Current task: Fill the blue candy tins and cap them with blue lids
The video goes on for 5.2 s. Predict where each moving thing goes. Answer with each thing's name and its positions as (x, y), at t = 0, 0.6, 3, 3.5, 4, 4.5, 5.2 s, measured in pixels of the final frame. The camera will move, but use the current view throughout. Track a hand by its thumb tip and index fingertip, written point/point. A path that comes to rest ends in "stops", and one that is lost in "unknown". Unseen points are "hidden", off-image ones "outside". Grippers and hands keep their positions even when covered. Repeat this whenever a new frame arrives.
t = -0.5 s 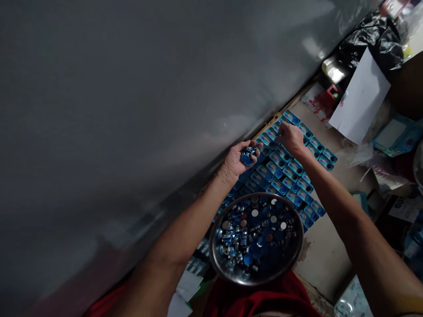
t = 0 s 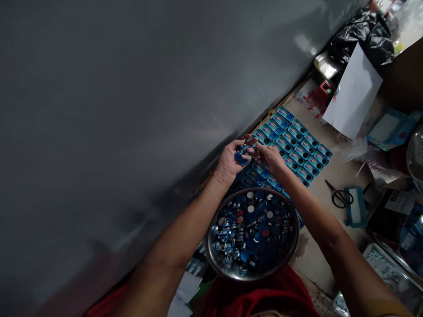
handful of blue and silver lids: (244, 155) (240, 153) (276, 137) (274, 142) (272, 150) stops
left hand: (245, 142)/(250, 135) (235, 141)/(243, 137) (273, 123)/(281, 121) (272, 128)/(283, 129) (275, 137)/(284, 138) (274, 130)/(284, 132) (275, 137)/(282, 136)
right hand: (253, 144)/(256, 151) (269, 137)/(268, 130) (305, 130)/(303, 127) (299, 128)/(298, 126) (301, 136)/(297, 134) (300, 134)/(301, 131) (300, 141)/(297, 137)

